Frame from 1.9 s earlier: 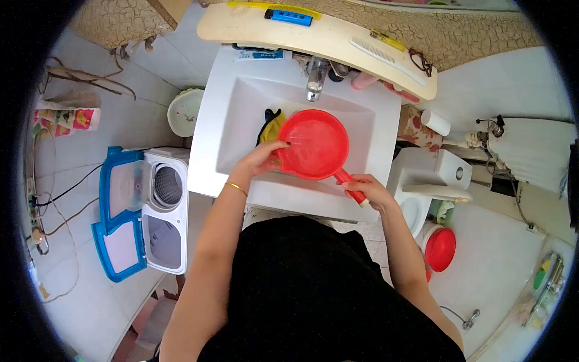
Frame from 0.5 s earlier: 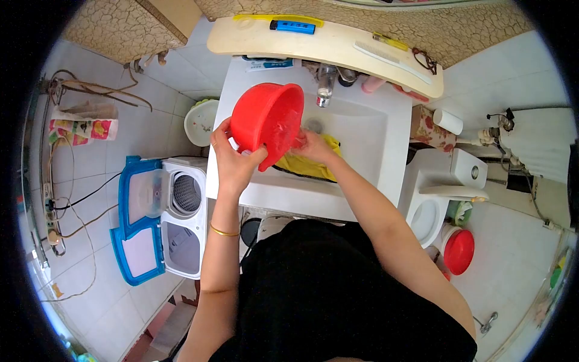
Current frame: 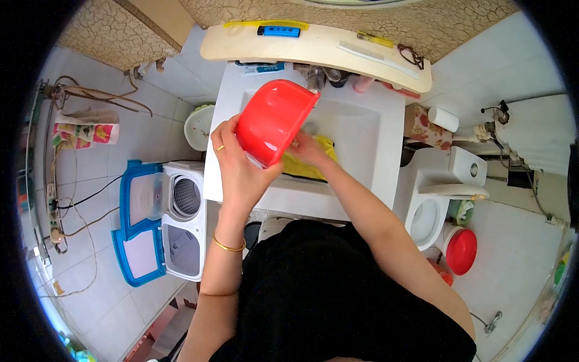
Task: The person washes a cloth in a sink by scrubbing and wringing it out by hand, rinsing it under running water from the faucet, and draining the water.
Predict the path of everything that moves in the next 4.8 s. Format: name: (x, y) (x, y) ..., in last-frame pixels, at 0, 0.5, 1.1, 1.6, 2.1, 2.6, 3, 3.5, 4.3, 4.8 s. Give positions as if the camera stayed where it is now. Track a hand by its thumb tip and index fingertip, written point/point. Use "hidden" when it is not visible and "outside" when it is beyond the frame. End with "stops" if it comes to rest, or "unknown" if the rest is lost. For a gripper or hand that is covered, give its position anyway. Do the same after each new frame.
red plastic water ladle: (275, 121) (289, 135) (265, 127) (327, 143) (427, 248) (435, 302) (440, 308) (439, 298) (438, 285) (438, 285)
left hand: (274, 156)/(242, 116) (298, 183)/(269, 143) (254, 156)/(246, 138) (322, 164)/(328, 155) (453, 280)/(451, 270) (458, 318)/(455, 316) (462, 318)/(460, 315) (459, 313)/(457, 310) (460, 314)/(459, 312) (447, 313)/(448, 309)
right hand: (280, 149)/(283, 126) (291, 161)/(292, 133) (314, 171)/(317, 157) (388, 227)/(393, 211) (435, 319)/(436, 312) (428, 348)/(430, 347) (438, 342)/(439, 341) (446, 321)/(443, 319) (456, 314)/(454, 310) (461, 313)/(458, 311)

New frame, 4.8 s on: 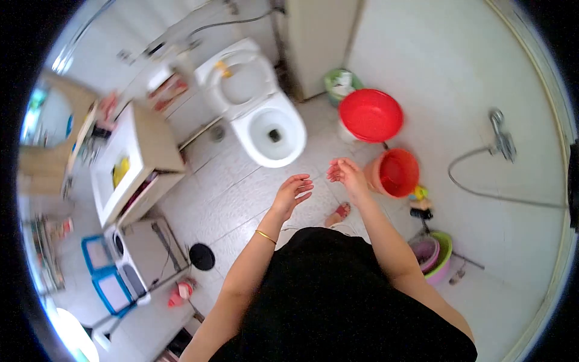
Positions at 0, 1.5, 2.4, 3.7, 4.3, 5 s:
yellow and dark grey cloth: (121, 170) (121, 170) (121, 167) (104, 173) (87, 168) (109, 172)
left hand: (301, 181)/(306, 176) (103, 195)/(104, 191) (123, 170)/(121, 165) (103, 180)/(104, 177) (101, 177)/(98, 167) (105, 180)/(103, 177)
right hand: (340, 160)/(331, 163) (117, 166)/(116, 164) (124, 167)/(122, 158) (106, 167)/(109, 164) (78, 167)/(78, 164) (114, 158)/(114, 151)

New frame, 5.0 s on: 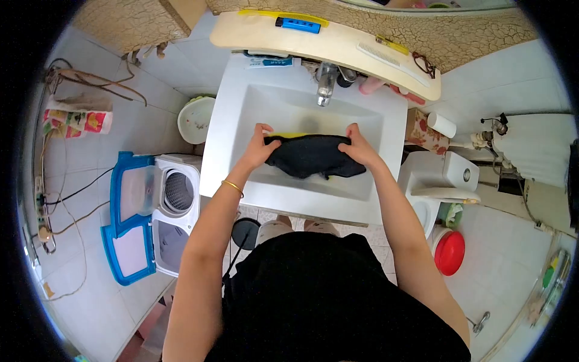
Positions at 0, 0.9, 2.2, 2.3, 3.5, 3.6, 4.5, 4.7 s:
yellow and dark grey cloth: (313, 155) (302, 134) (309, 150) (310, 151) (336, 138) (336, 139) (308, 163) (304, 163)
left hand: (276, 143)/(271, 128) (297, 138)/(296, 122) (294, 132)/(315, 128) (298, 131)/(319, 130) (345, 131)/(333, 132) (342, 134)/(331, 133) (285, 164)/(283, 156) (276, 162)/(278, 154)
right hand: (341, 146)/(347, 136) (310, 139)/(313, 126) (310, 175)/(315, 140) (308, 176)/(317, 141) (331, 123)/(319, 125) (332, 126)/(319, 131) (322, 120)/(323, 122) (295, 123)/(295, 122)

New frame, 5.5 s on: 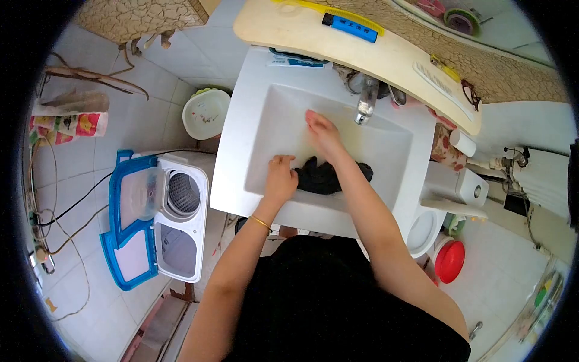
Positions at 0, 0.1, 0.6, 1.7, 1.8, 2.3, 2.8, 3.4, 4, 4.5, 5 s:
yellow and dark grey cloth: (324, 177) (324, 177) (328, 156) (318, 168) (330, 171) (368, 162) (334, 140) (325, 156) (348, 172) (360, 163) (381, 171)
left hand: (290, 171)/(291, 156) (287, 159)/(284, 138) (299, 144)/(299, 122) (298, 192)/(300, 191) (303, 193)/(307, 191) (319, 198)/(325, 191) (315, 175)/(311, 157) (313, 147)/(317, 154) (320, 144)/(348, 145) (343, 131)/(352, 140) (370, 137)/(374, 157)
right hand: (309, 124)/(309, 112) (323, 149)/(326, 128) (329, 154)/(328, 138) (309, 188)/(297, 169) (320, 189)/(310, 171) (365, 177)/(359, 154) (325, 160)/(330, 135) (335, 159)/(332, 154) (352, 195)/(357, 168) (351, 174)/(368, 163) (398, 150)/(377, 158)

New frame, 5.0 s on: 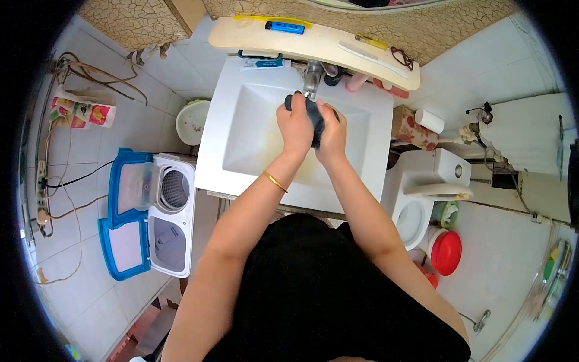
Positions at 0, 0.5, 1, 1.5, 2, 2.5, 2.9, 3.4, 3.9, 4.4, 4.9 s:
yellow and dark grey cloth: (314, 119) (308, 123) (287, 145) (299, 139) (309, 124) (309, 127) (301, 138) (292, 143) (289, 135) (292, 133) (301, 144)
left hand: (299, 94)/(308, 111) (303, 94)/(301, 111) (290, 102)/(311, 107) (279, 97)/(302, 99) (316, 130)/(302, 100) (260, 130)/(257, 113) (256, 131)/(256, 116) (288, 152)/(290, 129) (291, 144)/(287, 123) (288, 130)/(289, 117) (291, 124)/(298, 131)
right hand: (324, 100)/(311, 112) (318, 106)/(308, 113) (311, 143)/(310, 128) (308, 132)/(308, 126) (307, 151)/(315, 137) (348, 122)/(355, 123) (342, 119)/(351, 109) (305, 151)/(307, 131) (297, 143)/(304, 132) (316, 145)/(319, 128) (299, 153)/(297, 136)

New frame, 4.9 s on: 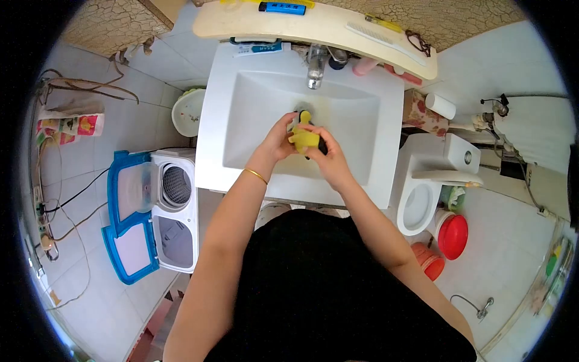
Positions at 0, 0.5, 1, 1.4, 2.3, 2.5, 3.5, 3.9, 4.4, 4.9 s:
yellow and dark grey cloth: (307, 138) (319, 138) (319, 136) (307, 131) (322, 122) (315, 124) (264, 156) (242, 167) stops
left hand: (295, 115)/(302, 121) (294, 129)/(313, 125) (296, 129)/(314, 129) (293, 108)/(310, 112) (329, 156)/(328, 159) (340, 176)/(338, 173) (256, 146)/(259, 146) (225, 153)/(227, 151) stops
right hand: (306, 151)/(303, 132) (348, 121)/(347, 107) (337, 110)/(326, 110) (302, 130)/(314, 122) (306, 96)/(306, 109) (292, 102)/(299, 117) (308, 130)/(309, 116) (307, 126)/(305, 114) (306, 112)/(307, 102) (306, 115)/(308, 107)

